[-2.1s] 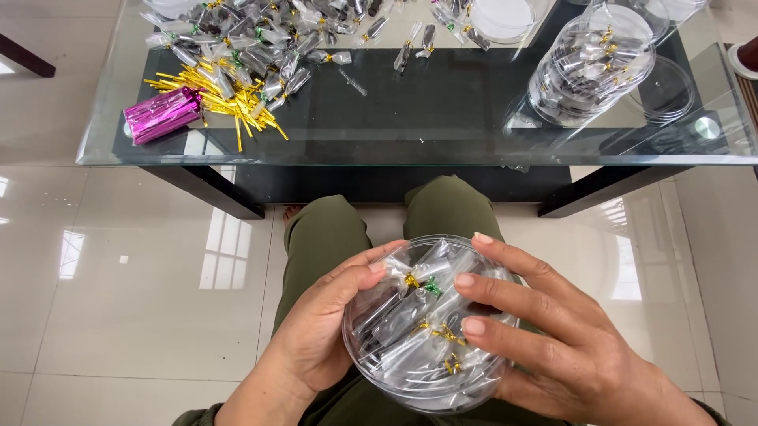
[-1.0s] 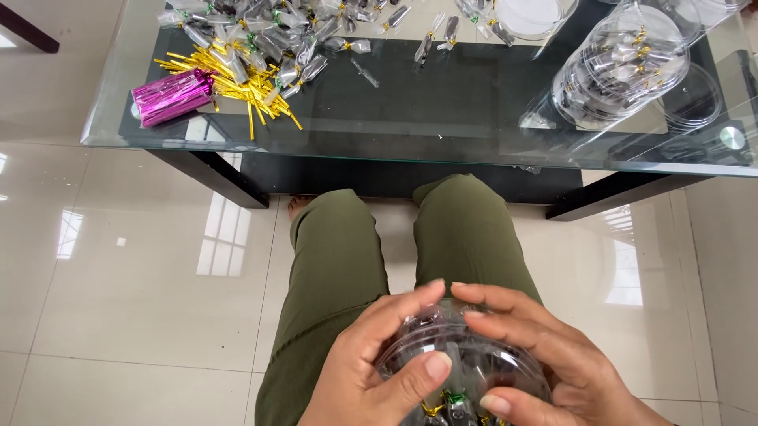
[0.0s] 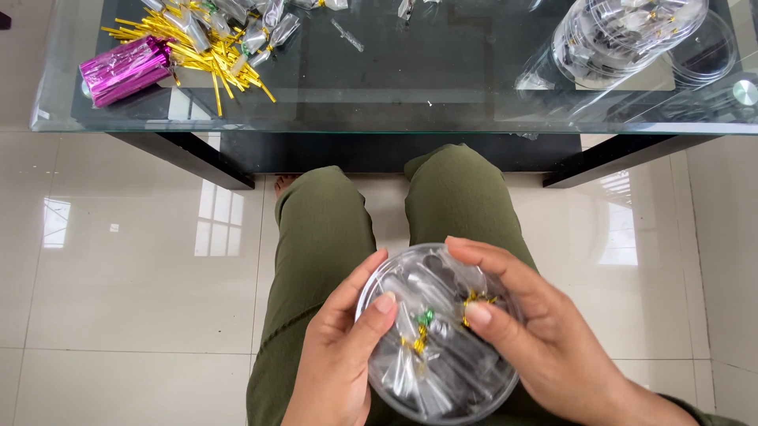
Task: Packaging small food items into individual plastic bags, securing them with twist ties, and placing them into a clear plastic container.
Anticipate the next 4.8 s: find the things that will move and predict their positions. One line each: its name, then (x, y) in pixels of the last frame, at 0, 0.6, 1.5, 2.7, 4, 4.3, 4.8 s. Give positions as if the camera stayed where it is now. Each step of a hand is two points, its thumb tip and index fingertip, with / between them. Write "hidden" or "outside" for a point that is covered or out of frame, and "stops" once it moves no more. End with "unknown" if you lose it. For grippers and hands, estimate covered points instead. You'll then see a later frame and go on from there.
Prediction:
round clear lidded container of wrapped snacks: (439, 334) (449, 274) (454, 263) (447, 260) (446, 281) (461, 273) (469, 259)
left hand: (390, 298)/(386, 254) (404, 263)/(390, 208) (413, 264)/(392, 198) (390, 238)/(393, 195) (386, 273)/(390, 216) (392, 277)/(408, 218) (407, 250)/(428, 220)
right hand: (473, 306)/(451, 253) (479, 248)/(456, 203) (482, 257)/(464, 184) (485, 240)/(467, 188) (483, 244)/(471, 200) (507, 267)/(495, 212) (470, 343)/(471, 229)

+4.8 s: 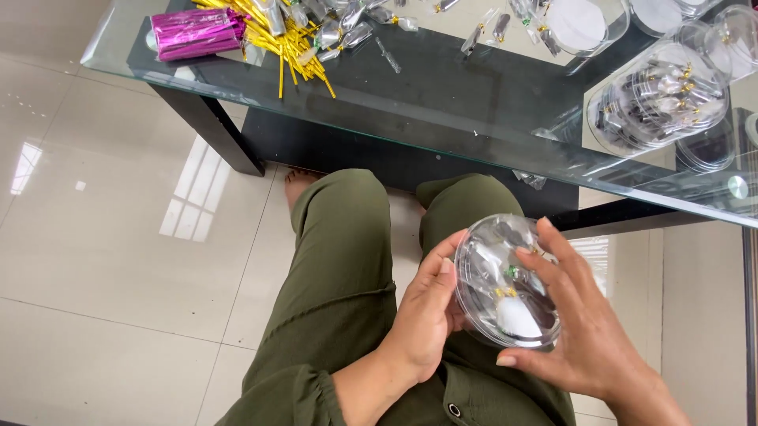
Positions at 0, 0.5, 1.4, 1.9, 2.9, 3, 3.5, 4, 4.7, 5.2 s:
round clear lidded container of wrapped snacks: (510, 282) (506, 286) (502, 293) (501, 295) (485, 297) (484, 297) (490, 300) (513, 289) (519, 290) (496, 228)
left hand: (452, 261)/(470, 238) (467, 274)/(479, 248) (489, 293)/(483, 249) (494, 301)/(488, 258) (463, 275)/(457, 246) (462, 255)/(453, 254) (462, 248)/(462, 269) (483, 284)/(481, 241) (490, 292)/(490, 244) (465, 221)/(464, 182)
right hand: (500, 362)/(519, 253) (494, 347)/(523, 252) (495, 362)/(517, 263) (502, 351)/(513, 257) (471, 310)/(485, 246) (465, 310)/(480, 248) (463, 359)/(484, 260) (502, 342)/(528, 253) (508, 344)/(524, 253) (479, 281)/(508, 185)

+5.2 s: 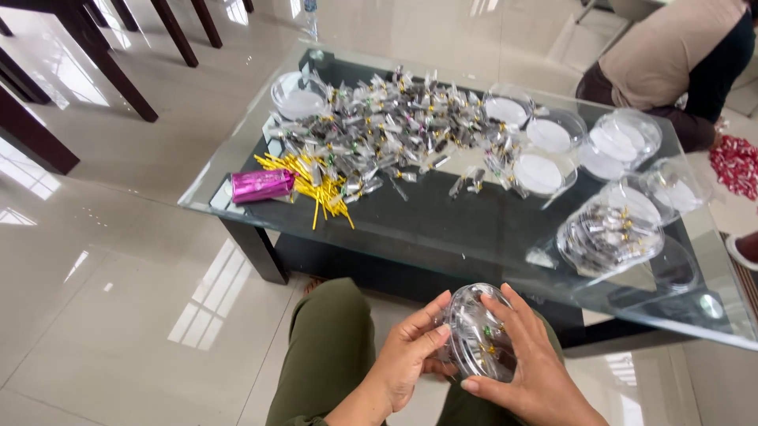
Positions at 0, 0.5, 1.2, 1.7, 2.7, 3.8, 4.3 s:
round clear lidded container of wrapped snacks: (477, 335) (446, 215) (441, 188) (439, 185) (443, 180) stops
left hand: (449, 328)/(450, 295) (434, 199)/(429, 193) (420, 177)/(421, 170) (417, 171)/(419, 161) (417, 168)/(405, 162) (407, 168)/(408, 168) (416, 168)/(409, 167)
right hand: (466, 383)/(483, 298) (431, 249)/(448, 192) (458, 166)/(454, 159) (461, 165)/(454, 161) (458, 166)/(465, 160) (466, 158)/(467, 153) (465, 160)/(464, 152)

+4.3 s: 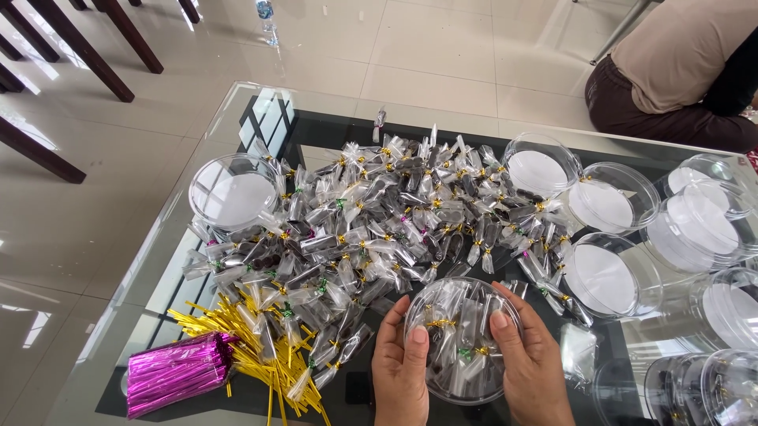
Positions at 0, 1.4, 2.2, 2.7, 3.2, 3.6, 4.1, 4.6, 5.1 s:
round clear lidded container of wrapped snacks: (463, 341) (449, 339) (436, 353) (430, 361) (422, 362) (421, 363) (421, 354) (420, 348) (420, 360)
left hand: (421, 328)/(408, 301) (436, 339)/(436, 315) (408, 333)/(445, 340) (397, 334)/(414, 291) (361, 319)/(424, 296) (397, 349)/(411, 298) (400, 344)/(401, 296) (401, 366)/(395, 314) (390, 333)/(432, 309)
right hand: (498, 313)/(492, 285) (422, 403)/(441, 299) (417, 414)/(434, 306) (409, 421)/(426, 316) (408, 425)/(418, 323) (407, 419)/(418, 316) outside/(417, 316) (421, 424)/(427, 307) outside/(410, 331)

